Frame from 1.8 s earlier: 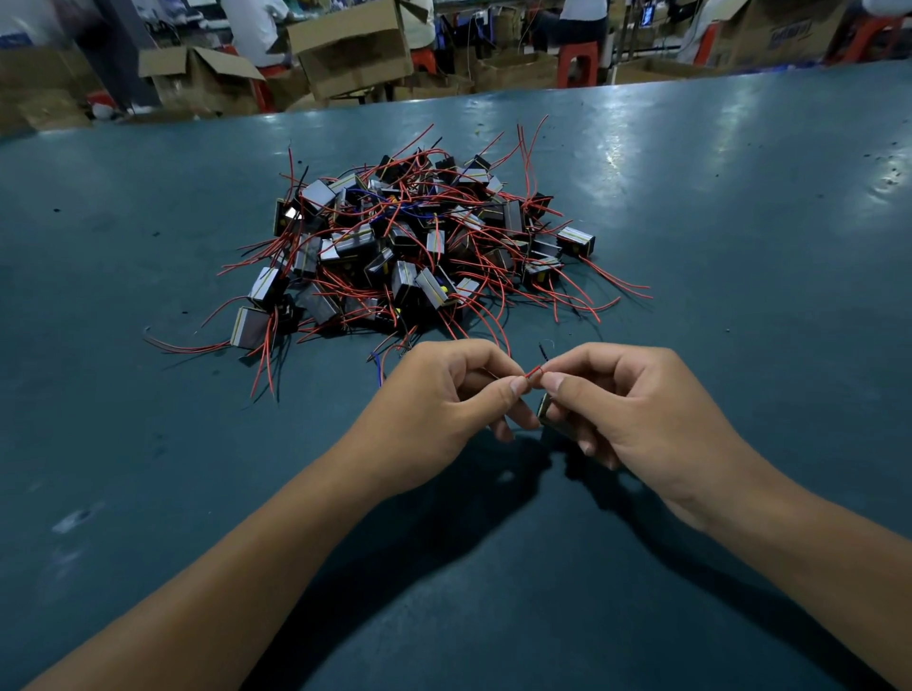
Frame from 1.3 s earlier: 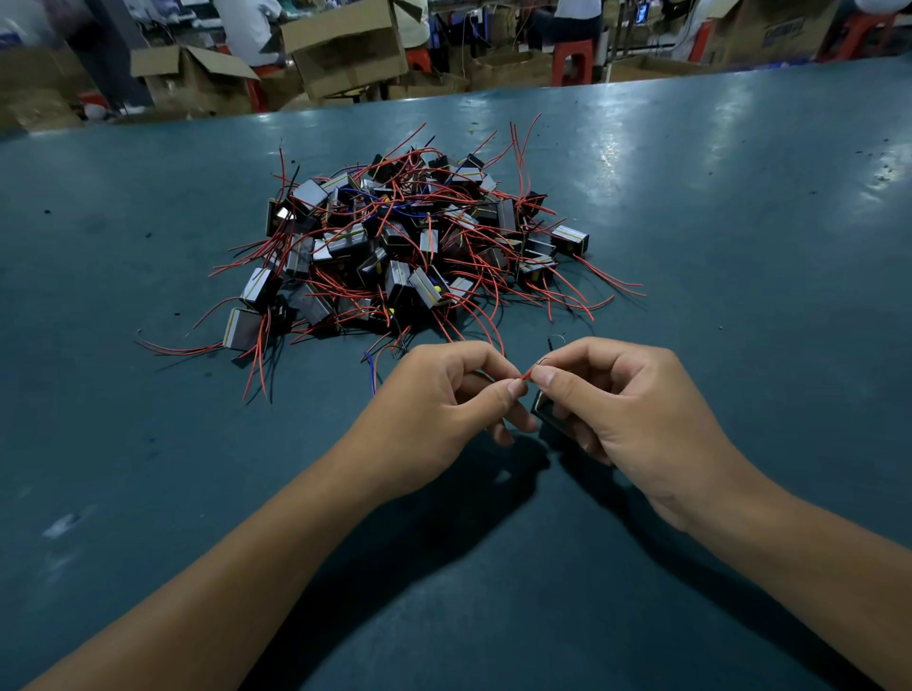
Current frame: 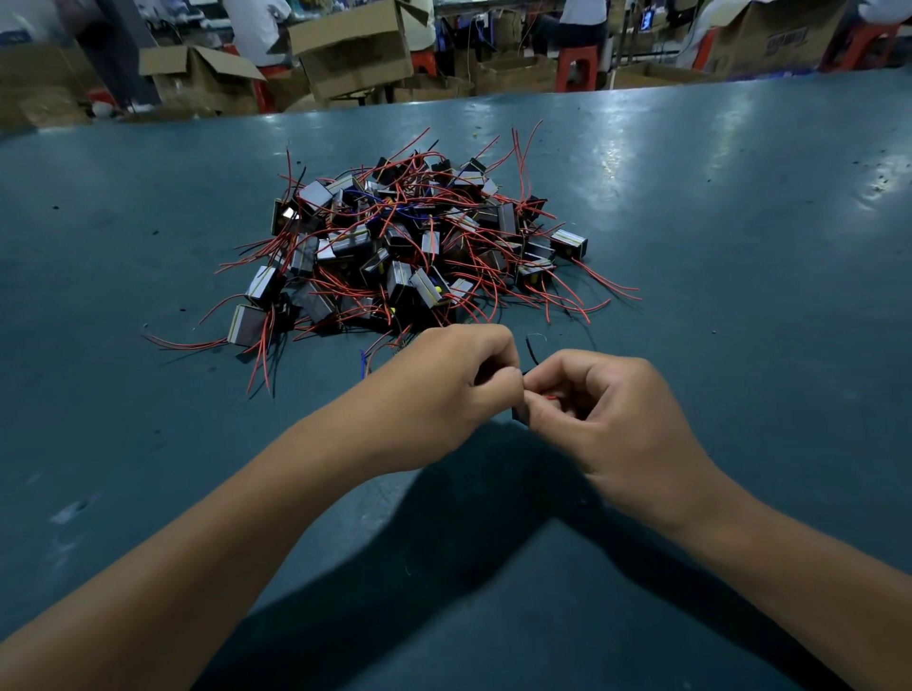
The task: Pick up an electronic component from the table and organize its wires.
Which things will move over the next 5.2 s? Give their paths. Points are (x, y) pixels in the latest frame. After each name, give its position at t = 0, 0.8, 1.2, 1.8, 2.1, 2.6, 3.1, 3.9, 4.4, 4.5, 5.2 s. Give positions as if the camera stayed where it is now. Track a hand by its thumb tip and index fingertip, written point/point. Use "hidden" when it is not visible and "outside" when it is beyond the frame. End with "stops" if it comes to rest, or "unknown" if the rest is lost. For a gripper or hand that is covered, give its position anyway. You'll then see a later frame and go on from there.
black component with blue, red and black wires: hidden (401, 441) (407, 442) (409, 444) (411, 445) (413, 446) (416, 453) hidden hidden hidden hidden
left hand: (512, 375)/(500, 397) (504, 393)/(508, 388) (507, 397)/(505, 391) (517, 398)/(504, 418) (515, 389)/(499, 414) (479, 387)/(497, 373) (505, 395)/(502, 391) (509, 392)/(499, 410) (502, 384)/(504, 398) (500, 391)/(509, 396) (501, 395)/(530, 367)
right hand: (513, 401)/(516, 409) (510, 415)/(520, 423) (514, 415)/(520, 423) (516, 421)/(519, 425) (512, 415)/(515, 421) (517, 407)/(526, 420) (515, 421)/(518, 427) (515, 416)/(521, 424) (518, 405)/(530, 415) (522, 397)/(535, 411) (526, 391)/(532, 405)

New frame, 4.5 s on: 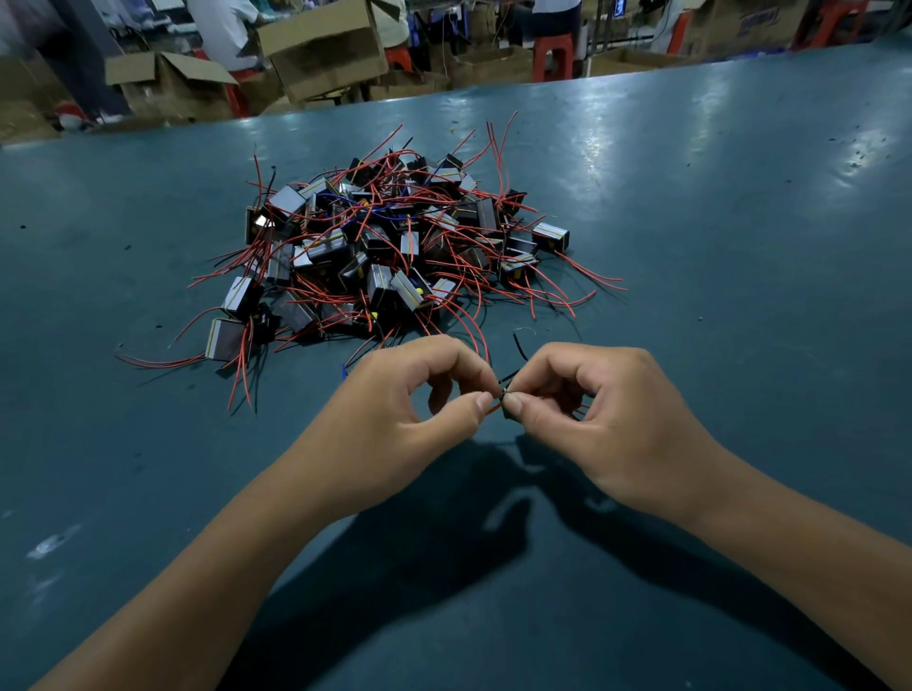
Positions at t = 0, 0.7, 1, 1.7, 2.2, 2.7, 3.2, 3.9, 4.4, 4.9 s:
black component with blue, red and black wires: hidden hidden hidden (403, 449) hidden hidden hidden hidden (434, 398) (427, 400)
black component with red and black wires: (510, 407) (510, 404) (510, 399) (530, 426) (533, 419) (540, 432) (546, 442) (557, 446) stops
left hand: (484, 395)/(494, 399) (486, 399)/(514, 369) (507, 406)/(487, 384) (473, 369)/(465, 370) (484, 376)/(490, 371) (489, 379)/(484, 390) (498, 379)/(474, 380) (498, 382)/(486, 381) (494, 385)/(489, 392) (484, 391)/(477, 399)
right hand: (508, 399)/(522, 414) (511, 393)/(518, 407) (512, 396)/(519, 408) (524, 397)/(521, 410) (543, 350)/(524, 326) (498, 388)/(496, 391) (491, 391)/(482, 394) (497, 389)/(503, 399) (510, 377)/(513, 376) (511, 367)/(512, 390)

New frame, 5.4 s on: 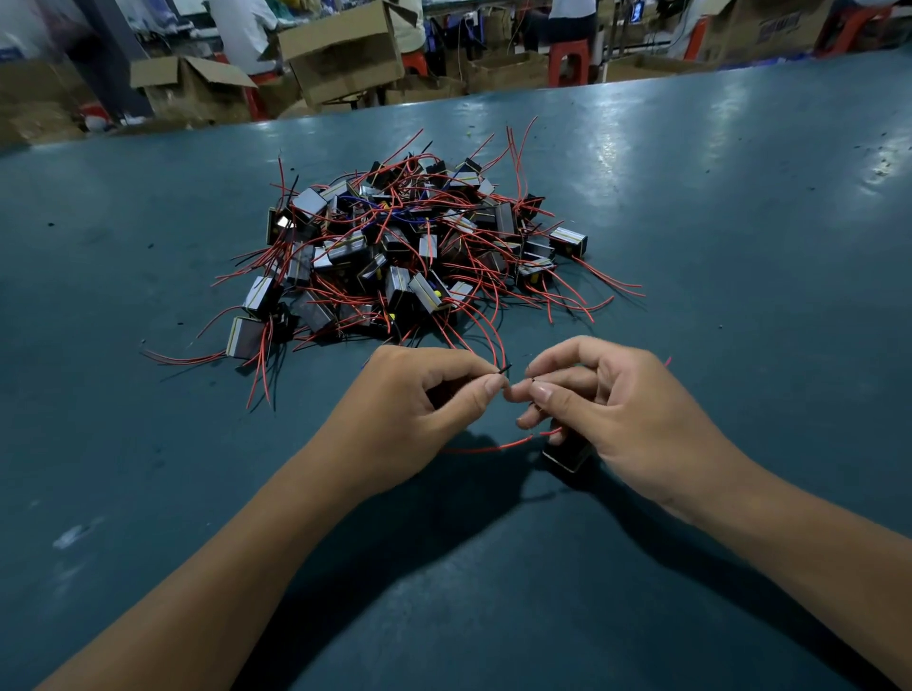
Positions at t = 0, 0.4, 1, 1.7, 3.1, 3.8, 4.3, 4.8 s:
black component with blue, red and black wires: hidden hidden hidden hidden hidden (403, 480) (386, 475) (383, 478)
black component with red and black wires: (567, 450) (567, 451) (565, 448) (560, 447) (554, 430) (555, 435) (572, 408) (566, 411)
left hand: (493, 375)/(499, 390) (503, 388)/(501, 392) (505, 392)/(502, 400) (504, 392)/(498, 401) (506, 387)/(509, 388) (511, 377)/(502, 374) (514, 383)/(496, 411) (483, 385)/(487, 410)
right hand: (532, 385)/(533, 372) (526, 392)/(529, 386) (523, 399)/(521, 389) (524, 387)/(522, 394) (522, 377)/(525, 382) (519, 386)/(523, 391) (514, 407)/(514, 407) (517, 404)/(521, 410)

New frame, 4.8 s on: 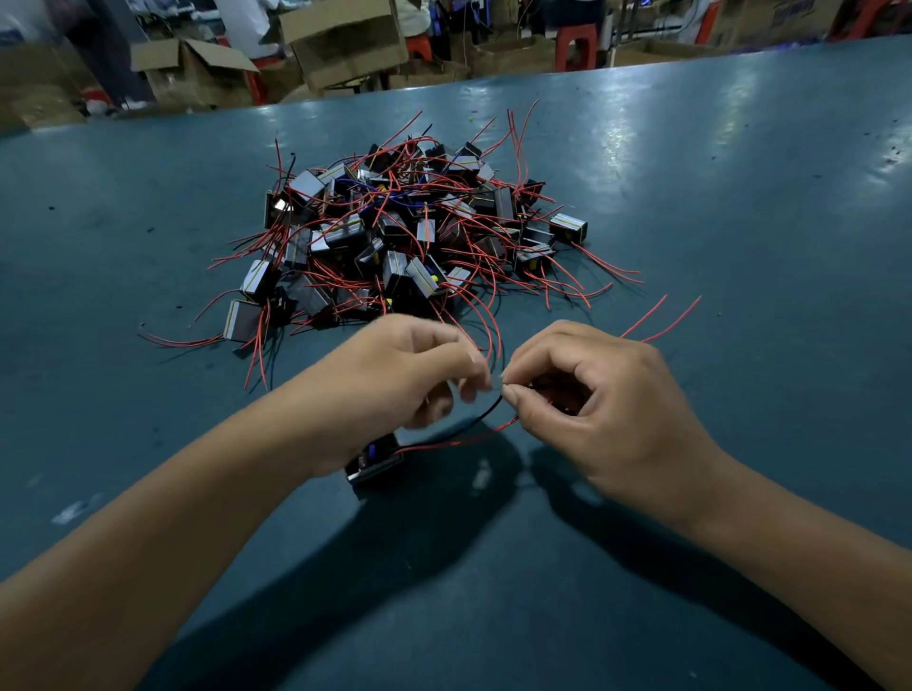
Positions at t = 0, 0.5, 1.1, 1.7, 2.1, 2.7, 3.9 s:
black component with blue, red and black wires: (375, 459) (378, 458) (381, 459) (385, 460) (388, 460) (393, 461) (382, 473)
black component with red and black wires: (559, 395) (564, 394) (573, 386) (565, 392) (564, 396) (573, 384) (557, 415)
left hand: (476, 368)/(480, 392) (502, 367)/(493, 367) (506, 384)/(500, 393) (507, 367)/(495, 368) (505, 366)/(489, 396) (499, 377)/(508, 347) (504, 385)/(495, 402)
right hand: (510, 387)/(513, 393) (513, 390)/(510, 392) (516, 377)/(519, 382) (514, 394)/(514, 396) (513, 387)/(516, 392) (516, 383)/(522, 389) (521, 371)/(530, 381)

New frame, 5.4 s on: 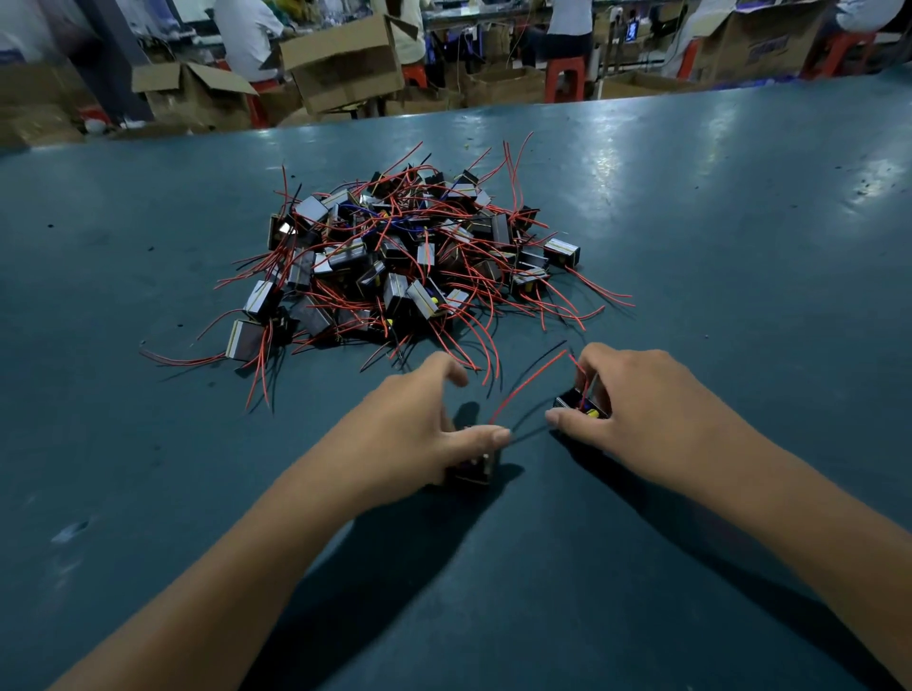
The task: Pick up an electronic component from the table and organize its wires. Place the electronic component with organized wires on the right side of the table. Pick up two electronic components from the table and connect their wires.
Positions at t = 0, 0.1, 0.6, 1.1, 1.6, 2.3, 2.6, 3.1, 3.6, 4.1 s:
black component with blue, red and black wires: (472, 464) (501, 484) (544, 460) (760, 301) (796, 286) (820, 262) stops
black component with red and black wires: (579, 409) (574, 411) (631, 354) (839, 232) (798, 240) (823, 231) stops
black and silver component with red wires: (561, 252) (561, 252) (561, 252) (561, 252) (561, 252) (561, 252) (563, 248) (651, 158) (485, 377) (475, 373)
left hand: (509, 439)/(475, 390) (521, 444)/(495, 395) (527, 435)/(517, 414) (560, 453)/(571, 411) (530, 419)/(542, 402) (521, 408)/(528, 405) (511, 402)/(522, 398) (492, 382)/(500, 379) (473, 356)/(484, 352) (480, 370)/(498, 345)
right hand: (540, 411)/(582, 389) (536, 418)/(576, 398) (605, 358)/(640, 354) (816, 241)/(867, 248) (754, 265)/(797, 261) (611, 242)/(619, 225) (557, 252)/(575, 250) (658, 155)/(658, 164) (516, 312)/(523, 330) (535, 287)/(537, 268)

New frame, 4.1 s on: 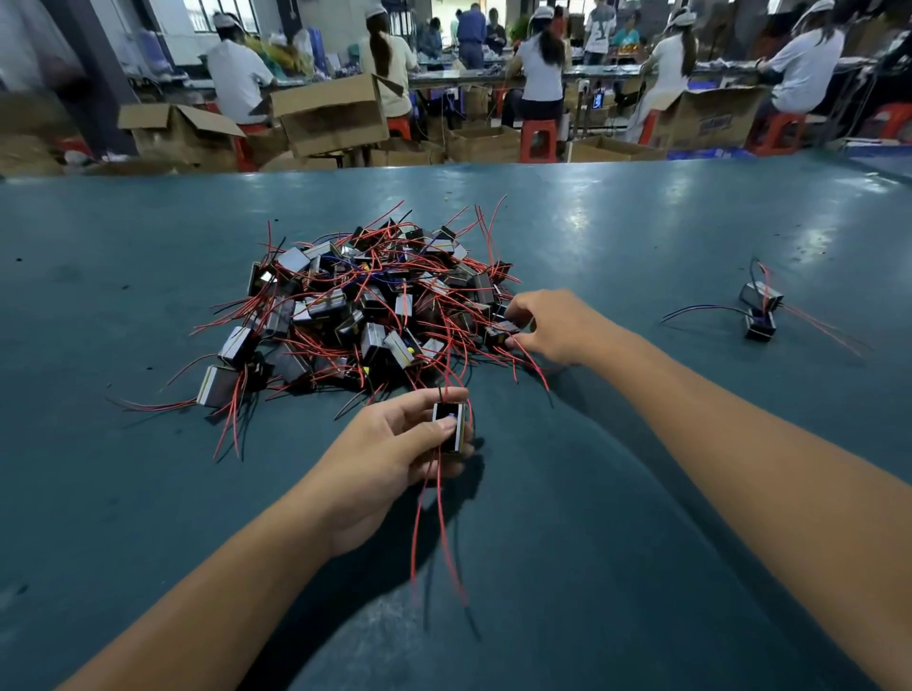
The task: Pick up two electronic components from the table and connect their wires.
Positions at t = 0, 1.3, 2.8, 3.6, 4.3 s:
black and silver component with red wires: (449, 426) (440, 424) (413, 458) (403, 463) (403, 463)
black and silver component with red wires: (503, 333) (546, 434) (555, 440) (536, 504) (533, 500)
left hand: (453, 422)/(471, 398) (439, 428)/(447, 419) (470, 453)/(473, 465) (531, 502)/(520, 489) (531, 492)/(516, 497)
right hand: (508, 338)/(511, 319) (547, 416)/(574, 440) (572, 466)/(531, 404) (538, 476)/(538, 483) (532, 456)/(538, 459)

